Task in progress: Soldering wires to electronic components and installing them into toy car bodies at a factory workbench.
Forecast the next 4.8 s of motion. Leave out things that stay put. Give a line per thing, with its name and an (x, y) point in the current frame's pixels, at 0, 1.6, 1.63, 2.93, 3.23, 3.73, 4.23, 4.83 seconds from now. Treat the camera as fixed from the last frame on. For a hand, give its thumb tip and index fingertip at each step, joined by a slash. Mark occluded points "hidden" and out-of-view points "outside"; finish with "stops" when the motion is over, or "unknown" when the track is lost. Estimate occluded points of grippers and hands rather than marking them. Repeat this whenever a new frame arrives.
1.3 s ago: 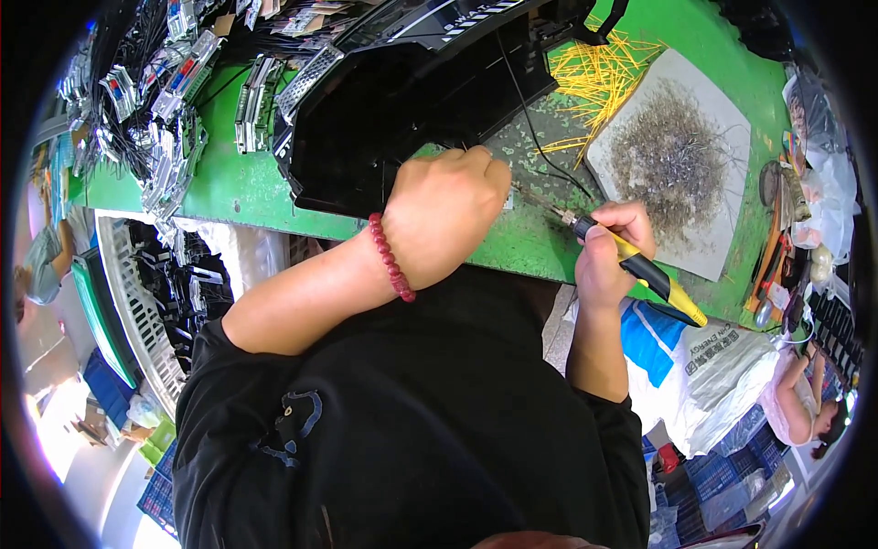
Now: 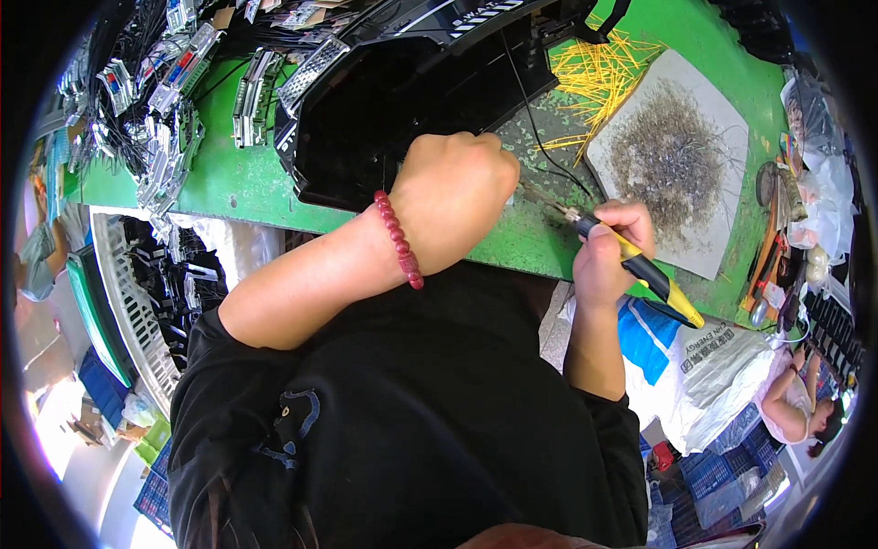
yellow and black soldering iron: (620, 250) (626, 256) (626, 256) (602, 265) (537, 227) (552, 242) (534, 242) (608, 278)
left hand: (477, 181)/(482, 182) (487, 178)/(479, 181) (488, 178)/(479, 181) (496, 186)/(482, 187) (487, 191)/(476, 190) stops
right hand: (591, 225)/(599, 217) (611, 238)/(614, 224) (611, 238)/(614, 224) (570, 256)/(595, 216) (513, 213)/(515, 191) (515, 214)/(522, 195) (513, 218)/(510, 199) (599, 289)/(592, 214)

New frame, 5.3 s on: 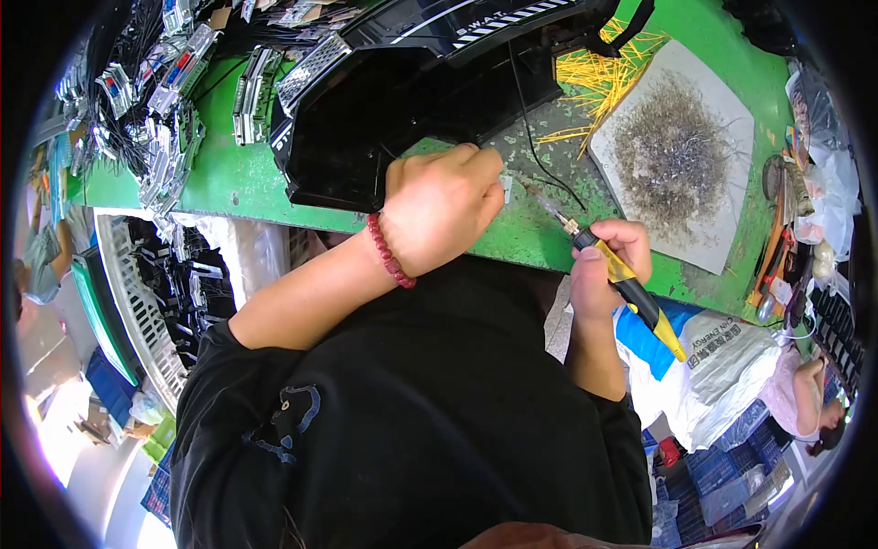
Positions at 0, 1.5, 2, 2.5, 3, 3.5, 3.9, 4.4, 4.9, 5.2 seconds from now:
yellow and black soldering iron: (610, 266) (603, 277) (594, 283) (589, 278) (607, 274) (567, 221) (577, 243) (557, 232) (594, 232) (586, 203)
left hand: (489, 179)/(481, 183) (482, 187)/(470, 194) (483, 188)/(471, 194) (483, 189)/(471, 195) (482, 187)/(472, 194) (483, 188)/(472, 195) (482, 194)/(473, 193) (480, 196)/(483, 184) (479, 201)/(487, 186) (482, 193)/(486, 183)
right hand: (584, 245)/(599, 228) (582, 260)/(585, 219) (563, 260)/(579, 249) (554, 255)/(570, 244) (588, 260)/(614, 231) (536, 185)/(552, 164) (539, 207)/(557, 197) (510, 204)/(536, 188) (539, 191)/(573, 175) (559, 171)/(578, 154)

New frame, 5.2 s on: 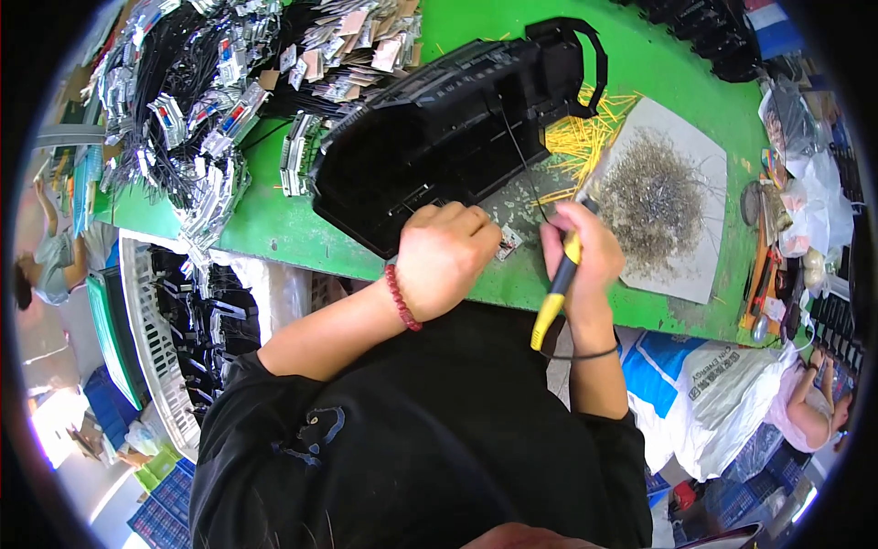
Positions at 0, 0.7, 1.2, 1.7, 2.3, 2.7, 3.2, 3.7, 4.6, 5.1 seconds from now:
yellow and black soldering iron: (571, 250) (577, 296) (597, 274) (567, 269) (570, 274) (571, 276) (559, 279) (531, 265) (602, 310) (586, 315)
black SWAT toy car body: (453, 129) (455, 123) (471, 157) (462, 156) stops
small circuit board with black cable: (506, 243) (507, 249) (507, 249) (507, 249) (507, 249) (505, 246) (503, 243) (502, 240) (517, 229) (517, 229)
left hand: (486, 248)/(489, 239) (497, 214)/(538, 186) (517, 229)/(514, 221) (508, 230)/(505, 226) (496, 245)/(496, 239) (499, 254)/(494, 248) (496, 260)/(492, 254) (483, 254)/(481, 249) (498, 239)/(496, 233) (496, 238)/(496, 233)
right hand: (549, 226)/(561, 210) (543, 275)/(560, 256) (555, 248)/(586, 224) (520, 244)/(550, 222) (522, 255)/(556, 228) (516, 263)/(552, 234) (513, 263)/(541, 241) (504, 257)/(517, 229) (592, 303)/(589, 260) (561, 300)/(575, 286)

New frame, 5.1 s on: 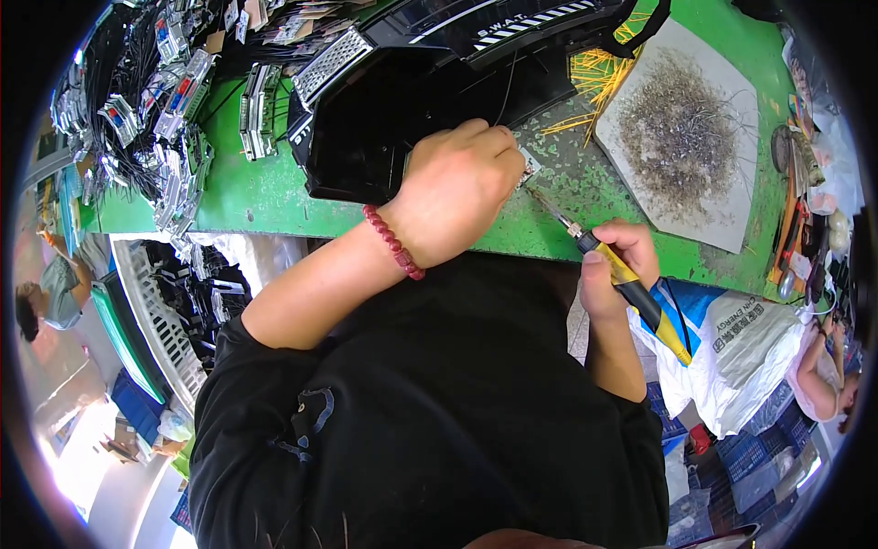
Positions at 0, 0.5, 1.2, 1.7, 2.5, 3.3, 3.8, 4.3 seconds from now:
yellow and black soldering iron: (615, 268) (623, 268) (616, 266) (627, 247) (631, 236) (721, 251) (647, 215) (715, 294)
black SWAT toy car body: (450, 82) (450, 82) (450, 82) (450, 82) (428, 8) (512, 45) (546, 30) (447, 67)
chrome light bar with wires: (259, 110) (259, 110) (259, 110) (259, 110) (259, 110) outside outside hidden
left hand: (504, 176)/(504, 170) (504, 176)/(506, 168) (506, 176)/(503, 172) (507, 177)/(505, 173) (436, 146)/(466, 92) (517, 34)/(531, 23) (515, 51)/(474, 49) (283, 136)/(292, 134)
right hand: (586, 249)/(601, 231) (599, 251)/(611, 233) (585, 248)/(598, 230) (602, 235)/(622, 195) (538, 171)/(618, 131) (698, 170)/(748, 185) (621, 149)/(635, 125) (710, 221)/(744, 183)

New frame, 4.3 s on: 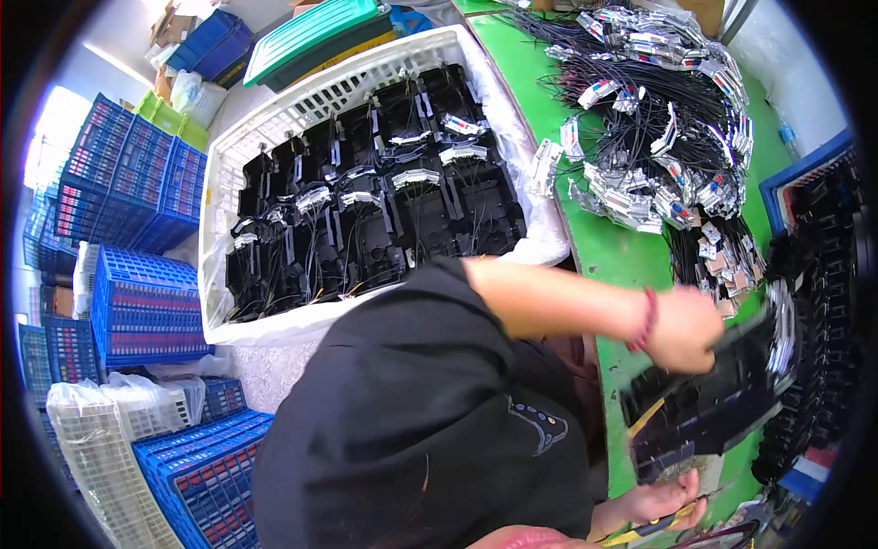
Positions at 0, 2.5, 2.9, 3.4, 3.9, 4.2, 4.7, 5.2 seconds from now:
yellow and black soldering iron: (661, 523) (646, 467) (645, 462) (642, 462) (649, 465) (647, 422) (648, 529) (640, 533)
small circuit board with black cable: hidden hidden (699, 240) (702, 247) (652, 437) (642, 403) stops
left hand: (699, 354)/(682, 337) (684, 268)/(694, 266) (691, 239)/(711, 236) (691, 250)/(705, 245) (632, 388)/(645, 389) (637, 330)/(648, 334) (693, 412)/(698, 408) (681, 372)/(685, 373)
right hand: (688, 496)/(704, 495) (648, 443)/(659, 443) (646, 437)/(656, 437) (645, 436)/(656, 437) (644, 434)/(660, 435) (641, 410)/(658, 406) (653, 532)/(663, 518) (651, 518)/(655, 518)

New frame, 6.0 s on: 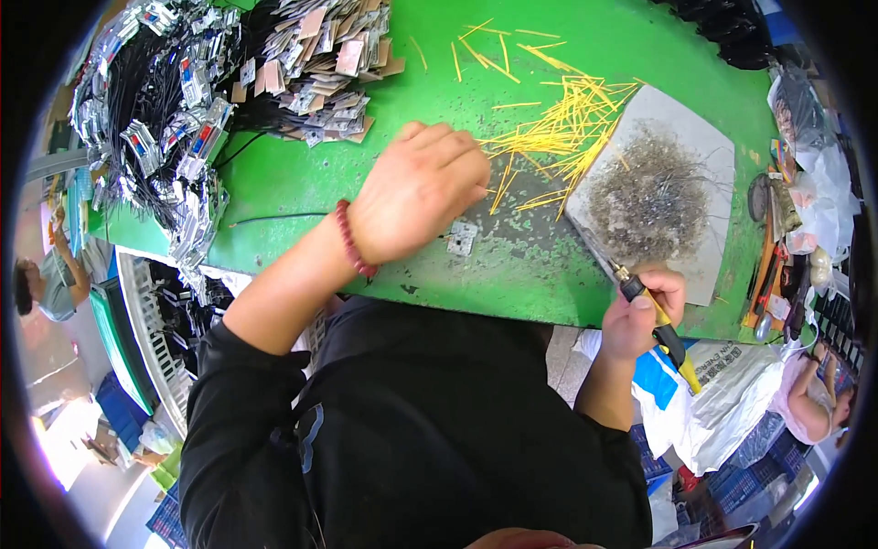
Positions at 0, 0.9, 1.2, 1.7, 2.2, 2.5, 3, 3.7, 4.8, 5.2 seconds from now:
yellow and black soldering iron: (649, 309) (550, 314) (548, 316) (604, 305) (596, 307) (602, 304) (599, 303) (557, 316) (547, 285) (530, 284)
short yellow wire: (491, 188) (454, 248) (452, 245) (427, 250) stops
short yellow wire: hidden hidden hidden hidden hidden (504, 119) (527, 117) (458, 243) (442, 245) (437, 246)
left hand: (475, 193)/(472, 184) (443, 250)/(440, 249) (441, 247)/(438, 247) (459, 181)/(452, 171) (519, 98)/(508, 93) (489, 138)/(482, 130) (504, 115)/(495, 115) (442, 254)/(439, 254) (446, 247)/(440, 249) (348, 206)/(339, 208)
right hand: (643, 295)/(646, 277) (518, 302)/(536, 283) (519, 304)/(537, 282) (579, 292)/(595, 275) (571, 290)/(588, 274) (578, 290)/(593, 272) (576, 287)/(593, 272) (529, 307)/(546, 286) (508, 276)/(525, 243) (496, 246)/(494, 230)

